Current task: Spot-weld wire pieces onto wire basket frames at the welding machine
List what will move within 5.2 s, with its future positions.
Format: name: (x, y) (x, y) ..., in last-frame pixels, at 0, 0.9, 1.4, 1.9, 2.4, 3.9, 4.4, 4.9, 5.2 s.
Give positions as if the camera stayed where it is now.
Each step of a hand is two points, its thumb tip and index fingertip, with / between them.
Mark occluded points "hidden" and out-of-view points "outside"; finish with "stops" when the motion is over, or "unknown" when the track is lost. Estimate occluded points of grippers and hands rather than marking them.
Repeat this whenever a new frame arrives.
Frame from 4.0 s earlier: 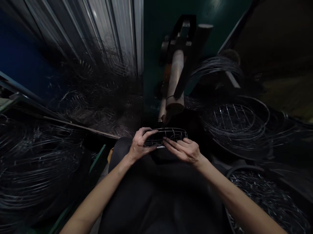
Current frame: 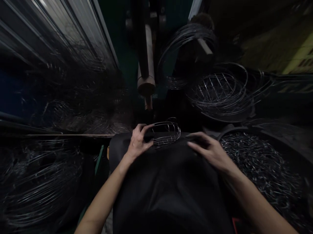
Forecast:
round wire basket frame: (162, 135) (162, 127) (160, 121) (159, 120) (160, 118) (155, 134) (156, 133) (155, 131) (161, 132)
short wire piece: (185, 138) (160, 125) (159, 119) (158, 119) (158, 116) hidden hidden hidden hidden
short wire piece: hidden hidden hidden hidden hidden hidden hidden (198, 142) (161, 133)
left hand: (150, 138)/(152, 125) (150, 137)/(150, 122) (151, 131)/(151, 117) (150, 130)/(151, 117) (151, 126)/(151, 113) (142, 141)/(137, 126) (143, 140)/(138, 127) (143, 138)/(142, 126) (149, 138)/(152, 124)
right hand: (197, 145)/(194, 135) (166, 132)/(159, 131) (166, 127)/(157, 126) (164, 127)/(155, 127) (164, 123)/(158, 122) unknown

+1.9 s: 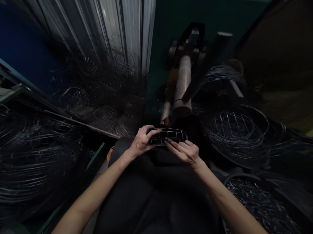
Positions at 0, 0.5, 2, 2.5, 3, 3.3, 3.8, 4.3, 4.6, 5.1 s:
round wire basket frame: (168, 137) (169, 135) (159, 149) (160, 148) (160, 146) (165, 150) (167, 148) (166, 144) (167, 143) (168, 138)
short wire piece: hidden hidden hidden hidden (200, 174) (165, 151) (167, 144) (167, 141) (167, 140) (168, 135)
left hand: (155, 143)/(161, 131) (157, 140)/(162, 127) (143, 151)/(143, 134) (145, 151)/(145, 137) (146, 149)/(149, 137) (152, 151)/(159, 139) (153, 151)/(158, 137) (152, 149)/(157, 136) (152, 148)/(157, 135) (155, 142)/(160, 130)

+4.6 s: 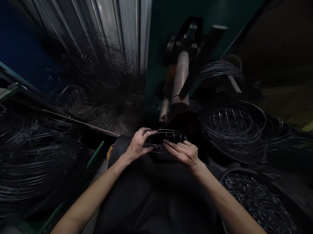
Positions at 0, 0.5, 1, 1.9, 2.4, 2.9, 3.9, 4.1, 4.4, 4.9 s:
round wire basket frame: (166, 140) (167, 135) (167, 132) (164, 140) (162, 145) (160, 145) (167, 142) (167, 142) (168, 138) (168, 133)
short wire piece: (166, 137) (167, 132) (167, 129) hidden hidden hidden hidden hidden hidden hidden
short wire piece: hidden hidden hidden hidden hidden (201, 171) (166, 139) (167, 139) (168, 135) (167, 132)
left hand: (151, 145)/(156, 132) (154, 140)/(159, 128) (154, 138)/(159, 126) unknown
right hand: (169, 145)/(163, 144) (170, 141)/(165, 140) (169, 140)/(165, 138) (213, 170)/(213, 159) unknown

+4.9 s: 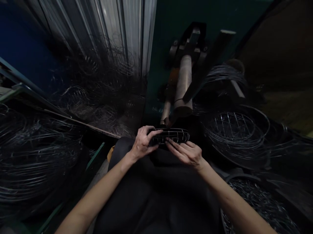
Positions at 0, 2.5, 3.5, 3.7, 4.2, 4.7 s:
round wire basket frame: (169, 136) (166, 153) (167, 148) (166, 146) (168, 145) (169, 140)
short wire piece: hidden hidden (165, 145) (164, 143) (165, 142) (167, 138)
left hand: (157, 143)/(161, 130) (156, 155)/(159, 141) (156, 151)/(158, 139) (155, 149)/(158, 138) (157, 150)/(157, 138) (160, 145)/(159, 133)

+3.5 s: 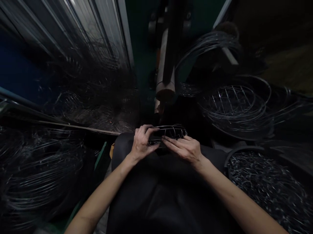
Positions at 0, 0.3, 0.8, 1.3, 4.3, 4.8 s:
round wire basket frame: (167, 136) (166, 135) (167, 134) (167, 128) (150, 141) (150, 143)
short wire piece: (164, 134) (163, 132) (164, 131) (165, 126) hidden hidden
left hand: (157, 141)/(157, 129) (156, 140)/(156, 128) (158, 140)/(156, 129) (160, 135)/(157, 124) (141, 142)/(136, 127) (142, 145)/(137, 129)
right hand: (169, 142)/(162, 139) (168, 140)/(160, 138) (168, 140)/(163, 140) (170, 134)/(164, 134) unknown

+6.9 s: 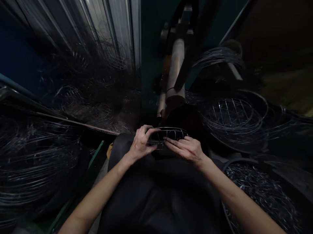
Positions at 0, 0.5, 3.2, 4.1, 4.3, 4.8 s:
round wire basket frame: (168, 138) (169, 131) (164, 145) (165, 140) (164, 140) (166, 137)
right hand: (172, 144)/(162, 144) (173, 138)/(165, 138) unknown

